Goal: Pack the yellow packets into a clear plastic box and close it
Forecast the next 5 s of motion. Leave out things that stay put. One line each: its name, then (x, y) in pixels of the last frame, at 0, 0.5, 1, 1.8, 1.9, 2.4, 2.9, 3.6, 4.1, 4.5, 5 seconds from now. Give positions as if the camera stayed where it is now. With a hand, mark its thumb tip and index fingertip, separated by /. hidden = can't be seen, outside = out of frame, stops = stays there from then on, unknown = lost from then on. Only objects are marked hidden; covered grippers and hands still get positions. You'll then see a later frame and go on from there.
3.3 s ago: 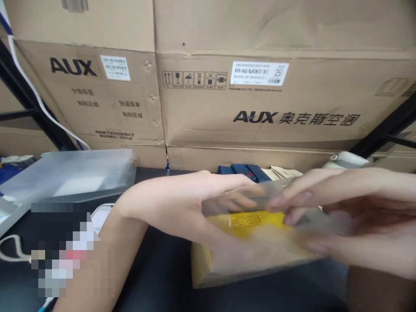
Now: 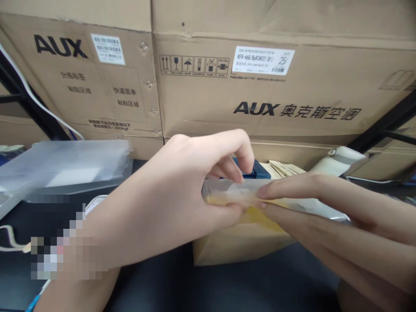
clear plastic box of yellow packets: (254, 222) (256, 223) (238, 214) (229, 218) (230, 217) (229, 218) (229, 221) (233, 222) (236, 220) stops
left hand: (241, 196)/(257, 182) (255, 208)/(253, 182) (243, 216)/(245, 180) (229, 221)/(273, 184) (230, 223)/(276, 182) (233, 225)/(285, 185) (231, 241)/(287, 199) (230, 236)/(291, 192) (226, 239)/(285, 199) (224, 235)/(283, 199) (222, 234)/(279, 202)
right hand: (286, 218)/(257, 203) (311, 247)/(267, 216) (299, 181)/(300, 176) (277, 176)/(293, 162) (274, 177)/(290, 165) (273, 179)/(279, 160) (273, 185)/(261, 175) (273, 187)/(265, 174) (278, 197)/(274, 182) (284, 194)/(284, 201) (290, 197)/(282, 197)

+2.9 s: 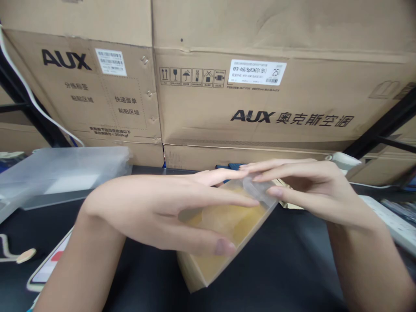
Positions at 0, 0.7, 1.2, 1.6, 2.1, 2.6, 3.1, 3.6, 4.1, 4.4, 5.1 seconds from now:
clear plastic box of yellow packets: (224, 230) (228, 231) (231, 228) (231, 227) (232, 227) (232, 226) (233, 228) (246, 225) stops
left hand: (225, 250)/(279, 207) (224, 245)/(283, 201) (221, 248)/(277, 207) (219, 245)/(275, 207) (217, 243)/(272, 210) (218, 247)/(269, 211) (218, 255)/(269, 205) (222, 211)/(230, 203) (222, 220)/(227, 201) (222, 218)/(223, 205) (213, 210)/(224, 201)
right hand: (267, 192)/(255, 183) (267, 195)/(258, 182) (272, 205)/(267, 190) (277, 202)/(277, 210) (283, 205)/(275, 205) (277, 198)/(265, 190) (271, 211)/(255, 196) (288, 220)/(276, 197) (296, 224)/(282, 196) (286, 215)/(275, 202) (287, 222)/(270, 199)

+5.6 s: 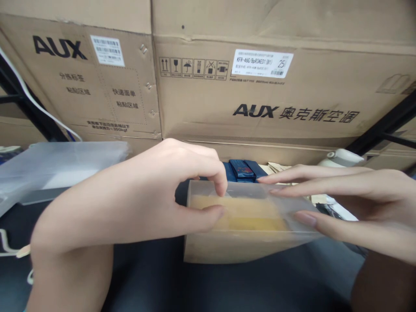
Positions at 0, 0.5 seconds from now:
left hand: (219, 205)/(224, 201) (224, 219)/(231, 203)

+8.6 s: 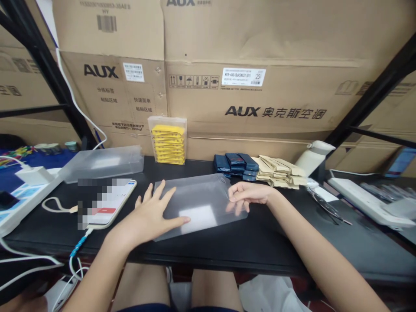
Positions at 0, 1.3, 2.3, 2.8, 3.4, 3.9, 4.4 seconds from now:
empty clear plastic box: (198, 205) (197, 193) stops
left hand: (186, 220)/(174, 189) (195, 180)/(190, 171) (193, 179)/(189, 170) (193, 180)/(189, 171) (194, 179)/(189, 171) (194, 179)/(189, 171) (184, 170)/(187, 166)
right hand: (231, 200)/(234, 201) (237, 204)/(227, 203) (231, 190)/(219, 189) (233, 172)/(228, 172) (227, 175)/(223, 166) (249, 164)/(251, 164) (247, 163)/(253, 166)

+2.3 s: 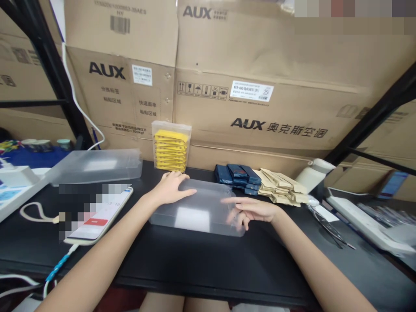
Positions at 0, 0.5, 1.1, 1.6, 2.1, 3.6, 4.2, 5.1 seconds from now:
dark blue packet: hidden hidden hidden (250, 186) (247, 190) (241, 194) (248, 203) (250, 212)
left hand: (196, 191)/(191, 180) (196, 192)/(191, 181) (197, 192)/(191, 181) (196, 191)/(191, 181) (186, 180)/(189, 175) (184, 182)/(180, 179) stops
right hand: (235, 206)/(221, 203) (237, 186)/(231, 184) (230, 188)/(226, 177) (255, 180)/(257, 179) (253, 178)/(259, 181) (236, 194)/(242, 197) (238, 191)/(236, 195) (241, 198)/(229, 195)

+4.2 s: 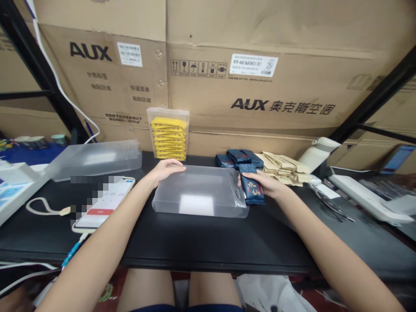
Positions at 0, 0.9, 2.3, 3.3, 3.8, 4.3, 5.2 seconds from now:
empty clear plastic box: (198, 192) (197, 191) (198, 196) (205, 201) (210, 204) stops
dark blue packet: (252, 185) (253, 194) (253, 209) (251, 211) (256, 216) (247, 210) (216, 204)
left hand: (186, 169)/(183, 167) (185, 168)/(183, 166) (187, 170)/(184, 168) (194, 174)/(191, 172) (197, 175)/(193, 173) stops
right hand: (241, 175)/(239, 178) (244, 181)/(232, 179) (234, 191)/(223, 184) (221, 185)/(220, 193) (217, 195)/(229, 197) (218, 195)/(236, 198) (225, 203)/(222, 193)

